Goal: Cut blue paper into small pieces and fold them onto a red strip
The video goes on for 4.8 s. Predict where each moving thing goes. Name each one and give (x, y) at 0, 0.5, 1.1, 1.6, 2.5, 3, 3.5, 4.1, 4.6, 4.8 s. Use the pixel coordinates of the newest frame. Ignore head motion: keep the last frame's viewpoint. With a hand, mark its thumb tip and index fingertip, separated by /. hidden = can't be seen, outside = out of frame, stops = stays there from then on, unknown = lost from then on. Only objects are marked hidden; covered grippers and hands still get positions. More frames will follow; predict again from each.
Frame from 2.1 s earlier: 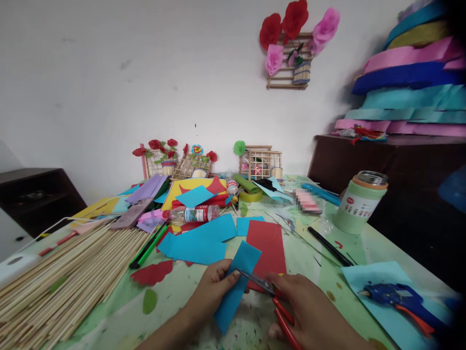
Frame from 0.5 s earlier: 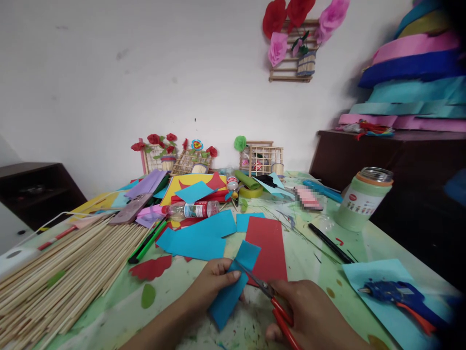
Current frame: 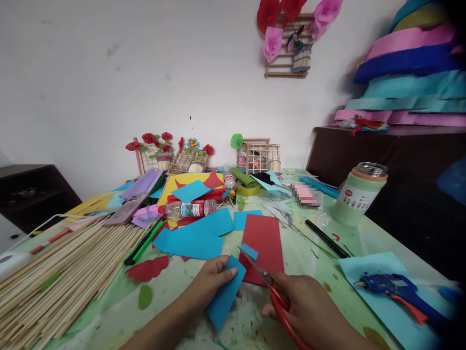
red and yellow handled scissors: (275, 292) (280, 295) (285, 277) (271, 293) (273, 292) (272, 295) (272, 295) (273, 297) (275, 292) (283, 279)
blue paper strip: (228, 292) (229, 281) (230, 271) (232, 265) (233, 264) (234, 265) (234, 265) (232, 280) (233, 277) (228, 267)
small blue paper square: (249, 252) (237, 256) stops
right hand: (263, 304)/(275, 302) (268, 310)/(261, 289) (270, 289)/(271, 266) (261, 321)/(266, 297) (262, 314)/(266, 294) (263, 315)/(263, 292) (262, 314)/(269, 305) (259, 325)/(270, 307) (263, 303)/(275, 303) (269, 288)/(279, 288)

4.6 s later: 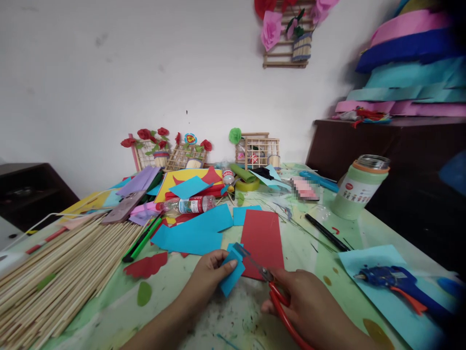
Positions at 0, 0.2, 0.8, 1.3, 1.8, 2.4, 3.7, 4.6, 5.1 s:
red and yellow handled scissors: (275, 287) (283, 274) (273, 288) (273, 288) (273, 288) (275, 286) (274, 289) (296, 247) (304, 249)
blue paper strip: (232, 272) (227, 263) (227, 247) (233, 245) (233, 247) (231, 257) (234, 268) (220, 253) (217, 245)
left hand: (239, 260)/(236, 262) (233, 252)/(233, 247) (231, 246)/(223, 252) (237, 256)/(232, 255) (235, 256)/(231, 254) (235, 255)/(235, 258) (240, 260)/(238, 271) (230, 247)/(224, 251) (223, 241)/(216, 242)
right hand: (263, 298)/(275, 297) (269, 283)/(279, 282) (263, 318)/(269, 293) (264, 319)/(267, 292) (263, 318)/(267, 289) (263, 315)/(269, 293) (261, 315)/(264, 293) (295, 249)/(297, 244) (267, 276)/(275, 277)

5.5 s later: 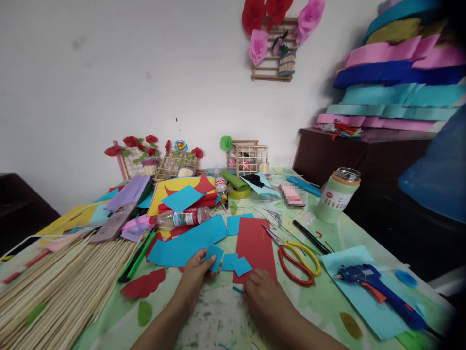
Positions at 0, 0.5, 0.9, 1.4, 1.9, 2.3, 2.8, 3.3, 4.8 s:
blue paper strip: (213, 258) (233, 288) (238, 305) (244, 308) (251, 306) stops
thin blue paper sliver: (238, 289) (299, 253) stops
left hand: (220, 254)/(216, 255) (240, 287)/(237, 273) (238, 298)/(243, 288) (239, 304)/(242, 297) (246, 317)/(246, 326) (244, 302)/(239, 315) (242, 309)/(239, 321) (240, 310)/(242, 306) unknown
right hand: (250, 290)/(245, 291) (255, 296)/(243, 287) (252, 309)/(251, 317) (256, 314)/(256, 324) (259, 317)/(260, 318) (257, 299)/(262, 306) (256, 295)/(259, 301) (256, 296)/(259, 300) (254, 302)/(256, 291)

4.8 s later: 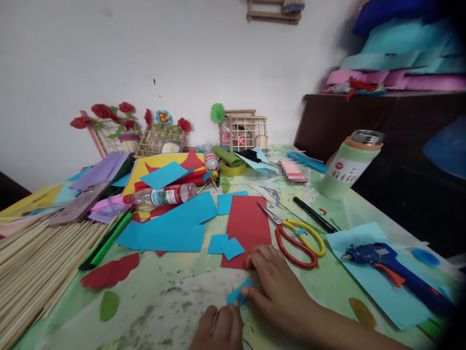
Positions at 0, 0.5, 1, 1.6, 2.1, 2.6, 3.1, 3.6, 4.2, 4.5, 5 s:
blue paper strip: (240, 294) (238, 294) (234, 288) (242, 246) (244, 249) stops
right hand: (246, 287)/(248, 274) (243, 309)/(240, 297) (240, 305)/(242, 297) (248, 250)/(248, 254) (252, 253)/(252, 255) (254, 252)/(253, 258) (252, 244)/(252, 249) (252, 245)/(252, 249) (251, 246)/(252, 249) (252, 246)/(253, 248) (253, 241)/(254, 247)

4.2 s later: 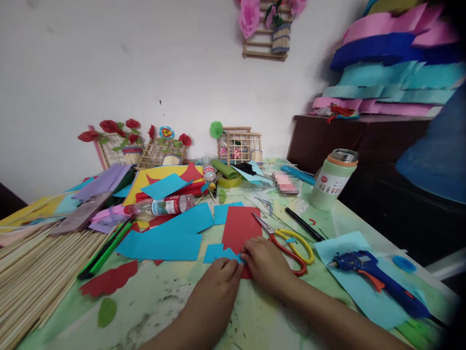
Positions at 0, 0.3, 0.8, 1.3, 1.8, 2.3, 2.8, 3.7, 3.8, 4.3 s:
blue paper strip: (240, 259) (240, 258) (241, 259) (237, 256) (235, 269) (238, 270) stops
left hand: (235, 286)/(243, 268) (234, 285)/(244, 270) (237, 279)/(245, 273) (235, 272)/(242, 270) (238, 262)/(232, 273) (243, 276)/(235, 278) (243, 268)/(237, 276) (244, 273)/(240, 281) (245, 273)/(241, 282) (247, 277)/(237, 283)
right hand: (245, 254)/(246, 258) (246, 255)/(247, 257) (247, 250)/(247, 255) (242, 259)/(245, 263) (252, 280)/(239, 275) (253, 282)/(243, 284) (243, 272)/(245, 273) (243, 266)/(247, 274) (244, 267)/(247, 275) (245, 270)/(246, 277)

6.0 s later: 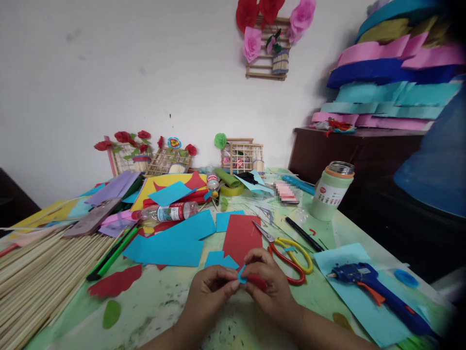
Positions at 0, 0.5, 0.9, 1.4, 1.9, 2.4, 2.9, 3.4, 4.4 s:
red and yellow handled scissors: (284, 252) (284, 252) (284, 252) (284, 252) (284, 252) (276, 246) (276, 241) (266, 253) (246, 287)
blue paper strip: (241, 276) (240, 273) (239, 279) (242, 278) (243, 283) (225, 257) (214, 247) (209, 245) (217, 255)
left hand: (239, 283)/(235, 281) (238, 275)/(230, 254) (241, 278)/(230, 254) (241, 280)/(232, 255) (240, 291)/(244, 285) (225, 256)/(225, 265) (217, 248)/(213, 251) (214, 250)/(210, 248) (224, 260)/(221, 257)
right hand: (245, 282)/(241, 280) (242, 279)/(240, 282) (240, 275)/(244, 282) (246, 268)/(242, 267) (244, 274)/(247, 275) (272, 251)/(266, 241) (276, 245)/(281, 242) (259, 259)/(255, 235) (239, 308)/(237, 279)

